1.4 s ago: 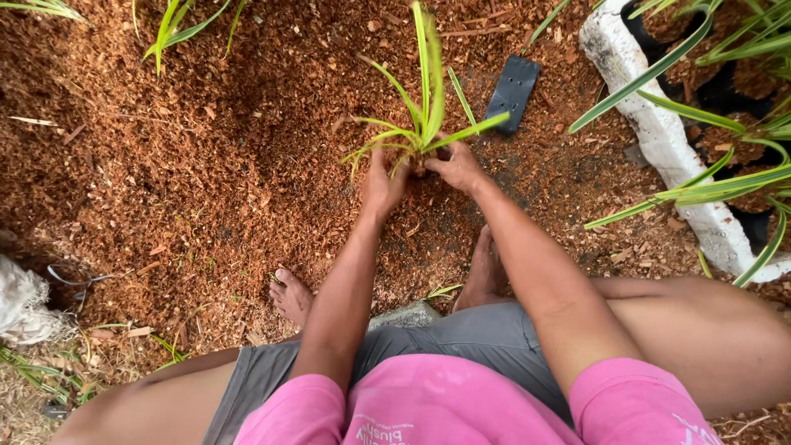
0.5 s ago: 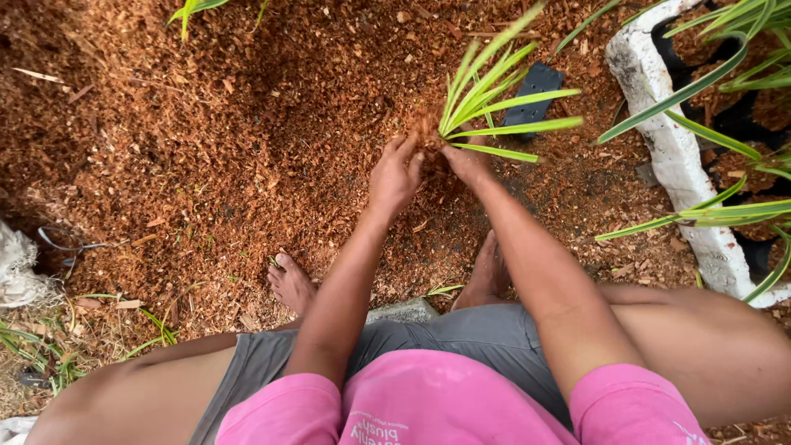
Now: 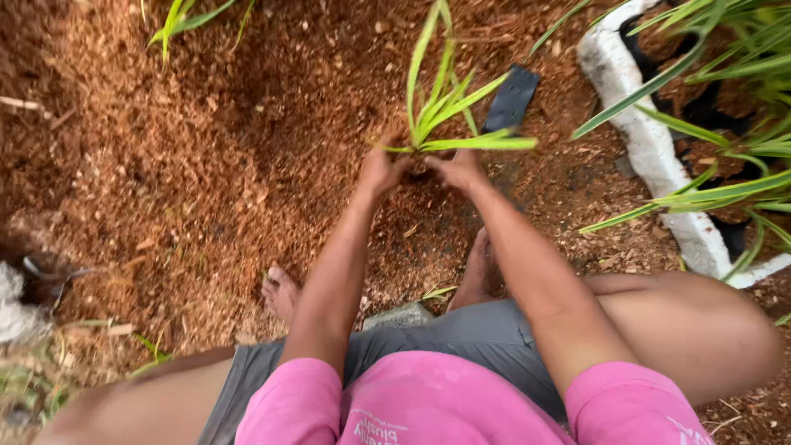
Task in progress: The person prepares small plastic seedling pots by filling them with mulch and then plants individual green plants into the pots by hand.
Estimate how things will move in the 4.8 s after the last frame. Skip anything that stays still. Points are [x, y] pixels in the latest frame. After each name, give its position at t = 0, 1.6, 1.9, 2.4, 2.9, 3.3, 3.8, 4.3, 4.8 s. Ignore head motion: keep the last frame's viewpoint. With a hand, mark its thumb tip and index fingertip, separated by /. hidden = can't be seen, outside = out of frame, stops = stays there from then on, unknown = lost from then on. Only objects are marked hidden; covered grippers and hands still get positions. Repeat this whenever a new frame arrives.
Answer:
black plastic seedling pot bag: [510, 101] [510, 101] [510, 101] [502, 100] [488, 146] [456, 157] [452, 169] [485, 124] [446, 142]
left hand: [417, 164]/[404, 139] [226, 53]/[230, 45] [407, 237]/[415, 225] [427, 205]/[426, 176] [409, 105]/[412, 99] [463, 182]/[460, 162] [449, 179]/[450, 177] [423, 140]/[417, 137] [397, 136]/[410, 126]
right hand: [422, 163]/[435, 157] [713, 415]/[710, 403] [468, 230]/[476, 229] [501, 102]/[526, 63] [502, 172]/[508, 159] [464, 172]/[474, 166] [466, 179]/[471, 157] [480, 130]/[466, 138] [469, 141]/[476, 141]

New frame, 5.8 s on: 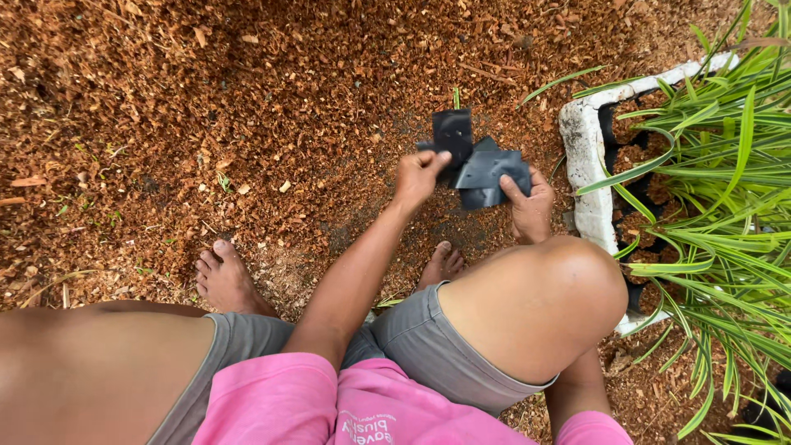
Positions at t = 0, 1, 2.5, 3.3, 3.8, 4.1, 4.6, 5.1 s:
black plastic seedling pot bag: [492, 174] [496, 161] [360, 135] [413, 129] [395, 119] [395, 134] [410, 108] [404, 124]
flat black perforated seedling bag: hidden [424, 141] [428, 163] stops
left hand: [449, 156]/[446, 170] [417, 142]/[420, 149] [391, 166]/[389, 160] [415, 149]/[426, 117] [427, 123]/[411, 142] [419, 108]/[406, 119] [396, 102]/[402, 74] [400, 136]/[408, 90]
right hand: [504, 176]/[514, 166] [507, 165]/[506, 173] [378, 135]/[390, 126] [446, 118]/[452, 138] [417, 133]/[426, 129] [444, 118]/[433, 120] [440, 131]/[453, 116] [424, 140]/[419, 126]

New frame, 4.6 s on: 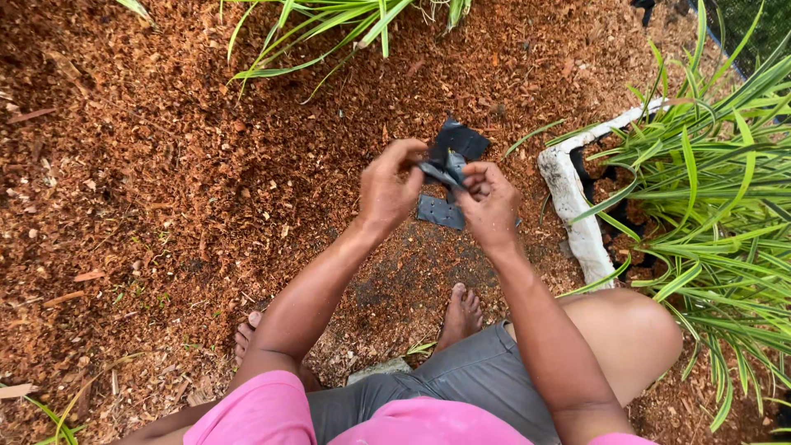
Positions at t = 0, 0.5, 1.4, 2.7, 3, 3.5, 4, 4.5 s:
black plastic seedling pot bag: [441, 173] [429, 185] [435, 178] [394, 191] [391, 232] [376, 223] [376, 228] [393, 220]
left hand: [420, 169]/[424, 148] [418, 194]/[422, 158] [431, 202]/[427, 166] [414, 213]/[412, 209] [387, 250]/[388, 246] [285, 183]/[282, 166] [338, 207]/[326, 195] [393, 228]/[391, 209]
right hand: [455, 186]/[465, 174] [442, 195]/[436, 184] [467, 172]/[464, 171] [433, 190]/[433, 177] [403, 243]/[393, 240] [395, 227]/[383, 213] [393, 230]/[382, 214] [390, 227]/[390, 230]

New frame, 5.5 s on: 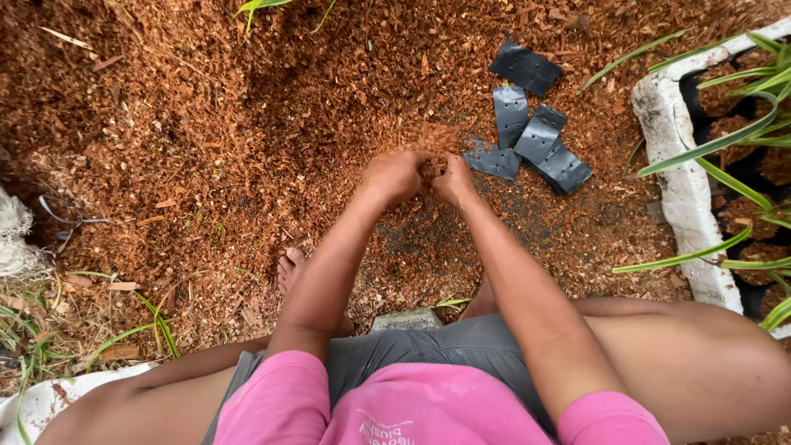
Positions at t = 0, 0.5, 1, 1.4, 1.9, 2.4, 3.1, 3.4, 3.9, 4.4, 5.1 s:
black plastic seedling pot bag: [431, 169] [428, 172] [430, 185] [425, 181] [430, 181] [427, 180] [431, 183] [425, 187] [424, 189] [428, 181] [430, 184]
left hand: [410, 182]/[422, 165] [456, 260]/[464, 230] [423, 178]/[423, 165] [419, 181]/[420, 179] [430, 193]/[429, 189] [416, 206]/[430, 188] [417, 203]/[416, 192] [408, 185]/[416, 181] [424, 211]/[413, 200] [422, 200]/[416, 193] outside
right hand: [436, 185]/[426, 160] [447, 165]/[452, 172] [441, 183]/[439, 176] [442, 176]/[437, 172] [422, 167]/[429, 174] [432, 173]/[436, 185] [433, 177]/[443, 182] [429, 174]/[427, 171] [428, 177]/[438, 191] [432, 169]/[450, 183] [431, 120]/[433, 113]

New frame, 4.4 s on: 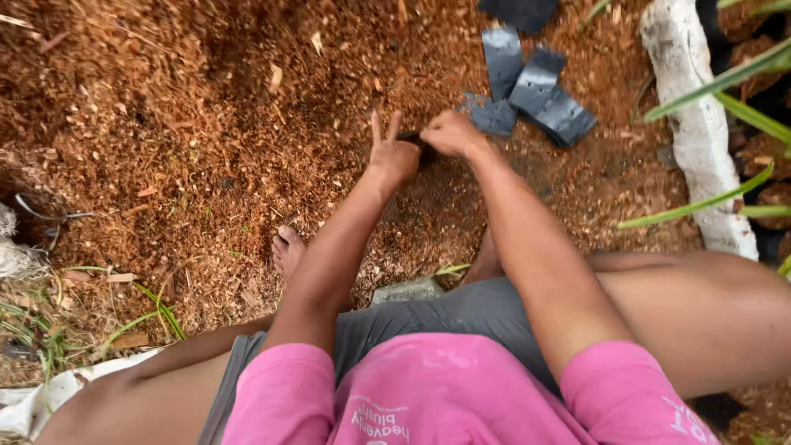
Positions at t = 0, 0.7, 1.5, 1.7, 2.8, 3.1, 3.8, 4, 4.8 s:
long-leaved green plant: hidden hidden outside [420, 2] [487, 32] [487, 40] [480, 55] [479, 56] [473, 80]
black plastic seedling pot bag: [418, 148] [419, 151] [419, 151] [419, 151] [419, 151] [419, 151] [419, 151] [419, 151] [433, 155]
left hand: [411, 170]/[405, 162] outside [300, 80]/[315, 70] [367, 102]/[372, 88] [406, 133]/[411, 139] [401, 138]/[413, 140] [396, 144]/[401, 136] [413, 159]/[408, 134] [418, 153]/[416, 136]
right hand: [420, 135]/[441, 148] [410, 79]/[413, 71] [336, 63]/[349, 17] [380, 69]/[389, 63] [451, 64]/[460, 74] [454, 69]/[456, 63] [452, 81]/[450, 73] [454, 83]/[457, 82] [438, 116]/[449, 112]

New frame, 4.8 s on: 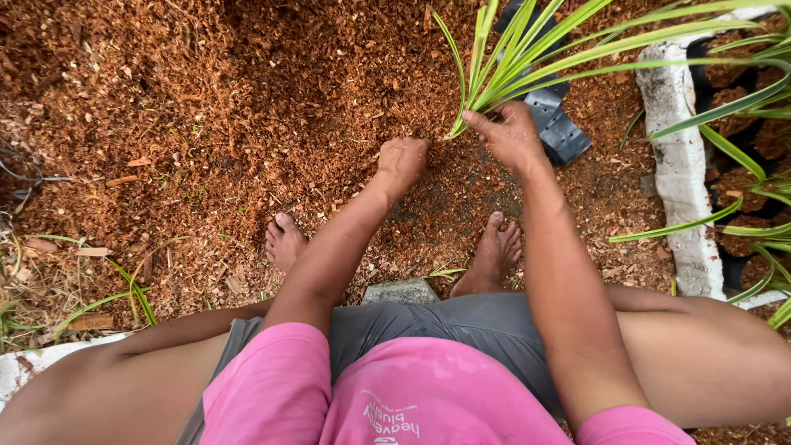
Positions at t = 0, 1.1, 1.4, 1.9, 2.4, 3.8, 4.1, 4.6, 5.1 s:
long-leaved green plant: [497, 82] [459, 133] [456, 145] [462, 145] [436, 156] [432, 102] [446, 115] [441, 132] [447, 124]
left hand: [418, 155]/[418, 139] [432, 152]/[431, 143] [373, 114]/[381, 102] [442, 147]/[439, 127] [425, 143]/[428, 114] [414, 147]/[416, 137] [430, 162]/[429, 145] [319, 161]/[314, 143] [423, 147]/[421, 103]
right hand: [460, 112]/[469, 110] [437, 149]/[442, 137] [438, 150]/[439, 143] [458, 156]/[449, 138] [431, 171]/[422, 130] [428, 151]/[434, 132] [440, 154]/[444, 137] [431, 155]/[439, 122] [436, 142]/[444, 134]

